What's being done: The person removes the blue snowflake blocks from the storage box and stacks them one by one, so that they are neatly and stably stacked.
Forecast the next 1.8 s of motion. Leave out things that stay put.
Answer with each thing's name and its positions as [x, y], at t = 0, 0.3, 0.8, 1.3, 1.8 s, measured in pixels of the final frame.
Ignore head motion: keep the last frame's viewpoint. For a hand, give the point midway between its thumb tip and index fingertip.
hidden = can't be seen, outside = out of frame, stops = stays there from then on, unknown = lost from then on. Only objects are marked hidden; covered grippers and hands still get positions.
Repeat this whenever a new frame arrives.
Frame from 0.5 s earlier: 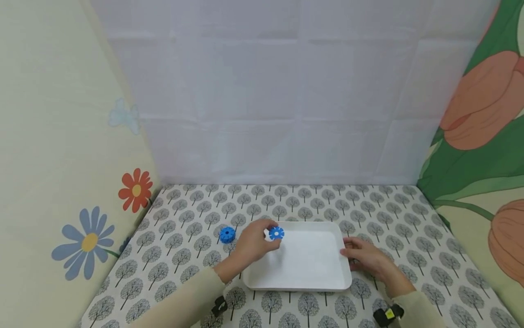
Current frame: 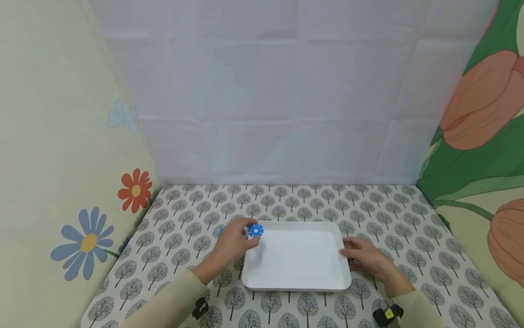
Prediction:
blue snowflake block: [255, 231] [245, 228] [229, 225] [223, 227] [224, 230]
left hand: [242, 229] [232, 225] [216, 222] [210, 225] [211, 228]

